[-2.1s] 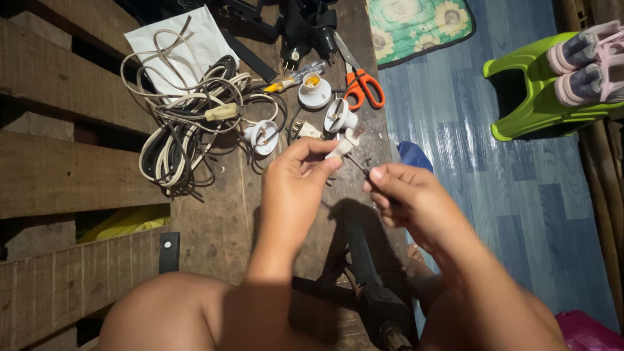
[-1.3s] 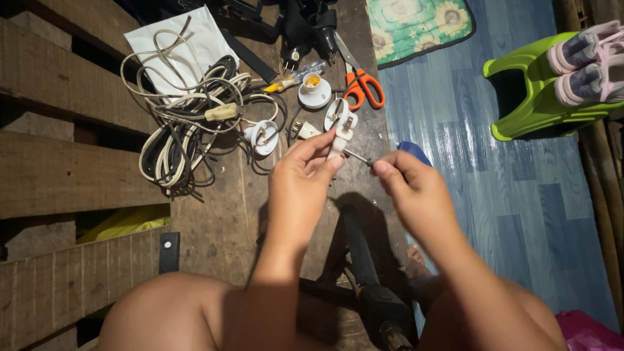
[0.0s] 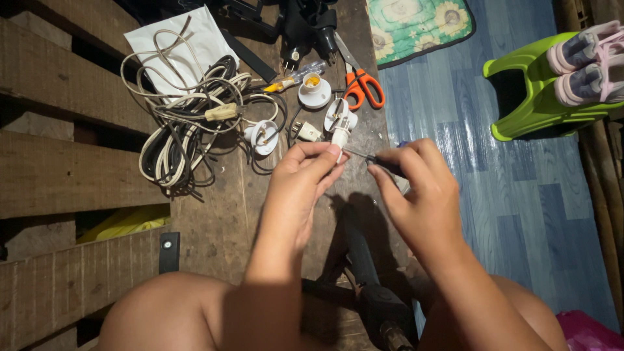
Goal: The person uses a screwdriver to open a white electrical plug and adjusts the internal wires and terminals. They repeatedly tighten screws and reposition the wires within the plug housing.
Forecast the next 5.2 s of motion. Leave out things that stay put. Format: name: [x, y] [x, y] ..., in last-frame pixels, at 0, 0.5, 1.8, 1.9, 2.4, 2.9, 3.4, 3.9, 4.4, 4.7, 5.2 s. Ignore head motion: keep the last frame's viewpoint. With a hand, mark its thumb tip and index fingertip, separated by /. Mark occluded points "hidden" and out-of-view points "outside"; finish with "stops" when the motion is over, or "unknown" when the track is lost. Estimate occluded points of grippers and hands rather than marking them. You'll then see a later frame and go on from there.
black-handled screwdriver: [381, 163] [375, 170] [376, 179] [375, 183] [379, 169] [377, 179] [382, 164] [369, 184] [373, 173] [374, 173] [365, 186]
white two-pin plug: [339, 139] [334, 148] [343, 154] [346, 156] [333, 160] [347, 158] [335, 153] [337, 158] [327, 154] [332, 153] [334, 157]
left hand: [332, 150]/[333, 149] [327, 153]/[328, 153] [338, 172]/[335, 142] [343, 176]/[338, 143] [338, 174]/[333, 150] [344, 176]/[343, 145] [340, 167]/[338, 148] [329, 174]/[332, 143] [330, 170]/[329, 146] [335, 170]/[335, 141] [335, 179]/[331, 148]
right hand: [376, 171]/[385, 158] [370, 173]/[377, 165] [376, 177]/[374, 186] [378, 179]/[374, 199] [371, 174]/[382, 162] [378, 174]/[373, 186] [379, 173]/[387, 160] [372, 185]/[369, 189] [371, 182]/[380, 170] [373, 179]/[380, 170] [369, 184]/[368, 192]

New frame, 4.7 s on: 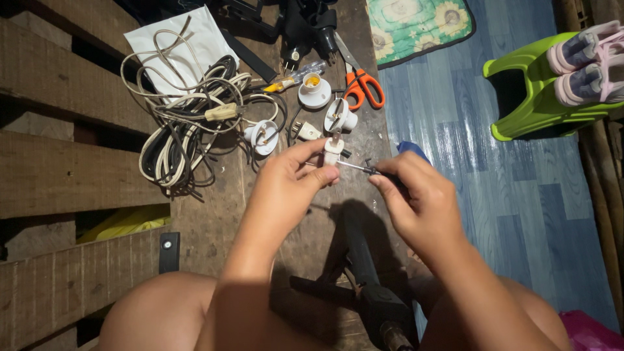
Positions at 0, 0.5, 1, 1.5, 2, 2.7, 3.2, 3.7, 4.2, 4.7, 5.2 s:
black-handled screwdriver: [375, 173] [366, 185] [371, 177] [393, 157] [416, 139] [416, 137] [422, 136] [426, 136] [403, 152] [378, 152] [389, 177]
white two-pin plug: [332, 152] [335, 156] [340, 149] [346, 144] [317, 143] [324, 162] [334, 161] [344, 159] stops
white round lamp socket with wire stubs: [339, 116] [339, 116] [339, 116] [339, 116] [339, 116] [339, 116] [358, 118] [337, 76] [253, 184] [298, 140] [327, 141]
left hand: [336, 169]/[335, 140] [336, 178]/[332, 147] [338, 172]/[332, 141] [339, 149]/[346, 139] [321, 155]/[306, 131] [327, 172]/[316, 154] [369, 134]/[345, 95] [359, 91]/[325, 52] [257, 173]/[255, 159] [272, 126]/[292, 114] [307, 128]/[325, 114]
right hand: [374, 178]/[381, 169] [370, 183]/[368, 191] [369, 181]/[373, 179] [403, 154]/[391, 166] [418, 145]/[418, 144] [416, 143]/[418, 136] [421, 142]/[423, 136] [424, 144]/[426, 136] [399, 159]/[401, 150] [378, 160]/[376, 152] [391, 186]/[390, 171]

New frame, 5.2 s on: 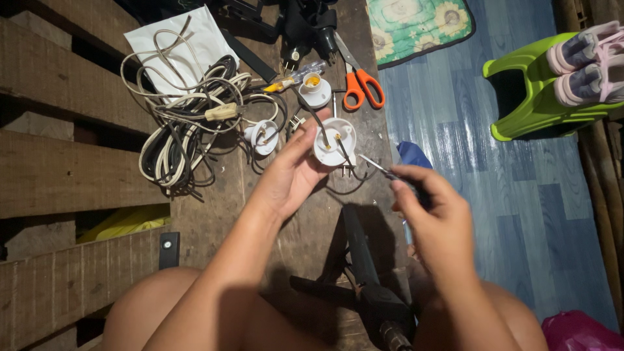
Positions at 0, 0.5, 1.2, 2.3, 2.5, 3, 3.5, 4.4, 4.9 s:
black-handled screwdriver: [393, 177] [379, 167] [377, 168] [378, 164] [379, 167] [375, 170] [370, 174] [368, 178] [373, 181]
white round lamp socket with wire stubs: [333, 141] [339, 146] [338, 145] [338, 148] [339, 151] [338, 153] [330, 156] stops
left hand: [311, 129]/[329, 114] [325, 137]/[336, 116] [332, 141]/[334, 112] [336, 148]/[336, 117] [338, 150]/[336, 120] [334, 144]/[337, 119] [333, 142]/[335, 120] [334, 144]/[335, 126] [332, 143]/[336, 129]
right hand: [395, 186]/[394, 171] [380, 173]/[382, 160] [380, 177]/[375, 166] [379, 171]/[385, 158] [384, 178]/[387, 166] [377, 183]/[379, 172] [366, 181]/[373, 169] [366, 182]/[371, 170] [369, 190]/[374, 176]

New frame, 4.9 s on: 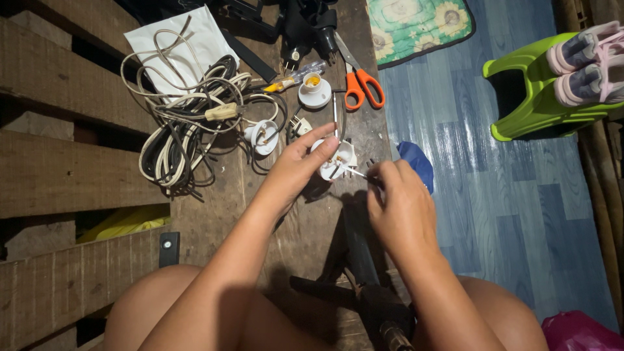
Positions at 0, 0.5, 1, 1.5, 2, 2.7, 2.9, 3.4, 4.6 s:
left hand: [333, 142]/[336, 128] [333, 142]/[338, 128] [338, 146]/[340, 129] [336, 144]/[338, 129] [337, 145]/[339, 129] [344, 151]/[345, 132] [343, 150]/[344, 131] [343, 149]/[342, 130] [325, 138]/[339, 133]
right hand: [370, 189]/[375, 175] [363, 181]/[365, 177] [364, 180]/[367, 173] [364, 182]/[365, 176] [364, 181]/[365, 172] [365, 187]/[374, 183] [364, 180]/[372, 176] stops

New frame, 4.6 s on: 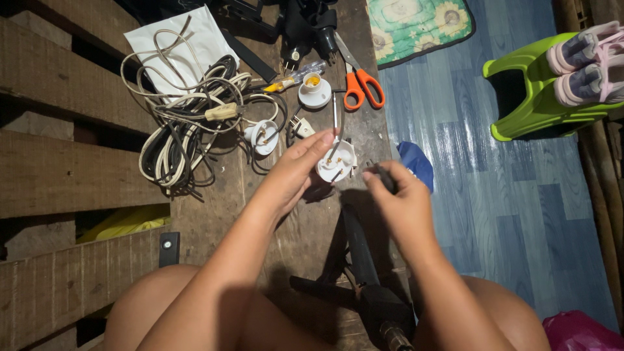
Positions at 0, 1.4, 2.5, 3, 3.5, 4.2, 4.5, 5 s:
black-handled screwdriver: [383, 177] [367, 168] [410, 193] [419, 186] [389, 178] [359, 195] [360, 193] [369, 193]
white round lamp socket with wire stubs: [334, 162] [326, 162] [377, 183] [385, 178] [352, 179] [327, 167] [328, 169] [330, 176]
right hand: [366, 176]/[366, 176] [346, 170]/[351, 158] [388, 189]/[391, 195] [398, 181]/[396, 189] [367, 180]/[367, 182] [353, 202]/[359, 188] [354, 200]/[358, 186] [363, 199]/[368, 187]

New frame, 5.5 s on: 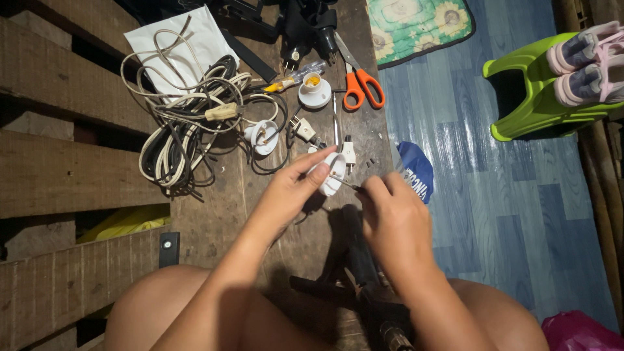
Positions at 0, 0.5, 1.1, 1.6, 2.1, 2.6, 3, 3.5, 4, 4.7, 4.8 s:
black-handled screwdriver: [363, 191] [364, 185] [365, 184] [366, 182] [361, 178] [361, 181] [359, 181] [372, 192] [370, 190] [384, 182] [384, 180]
white round lamp socket with wire stubs: [330, 174] [329, 173] [329, 171] [326, 169] [323, 164] [326, 168] [326, 168] [335, 179] [332, 177] [338, 183] [339, 184]
left hand: [329, 170]/[335, 150] [330, 170]/[336, 147] [329, 167]/[334, 142] [325, 164]/[334, 142] [317, 158]/[325, 136] [312, 160]/[328, 143] [312, 159]/[330, 142] [329, 170]/[341, 153] [331, 172]/[339, 155] [329, 171]/[344, 158] [328, 170]/[345, 159]
right hand: [358, 197]/[369, 192] [359, 191]/[371, 182] [367, 191]/[370, 183] [366, 191]/[366, 177] [358, 186]/[362, 165] [357, 185]/[363, 179] [356, 186]/[366, 181] [371, 202]/[375, 189] [368, 196]/[371, 184] [365, 184]/[369, 185] [364, 182]/[366, 182]

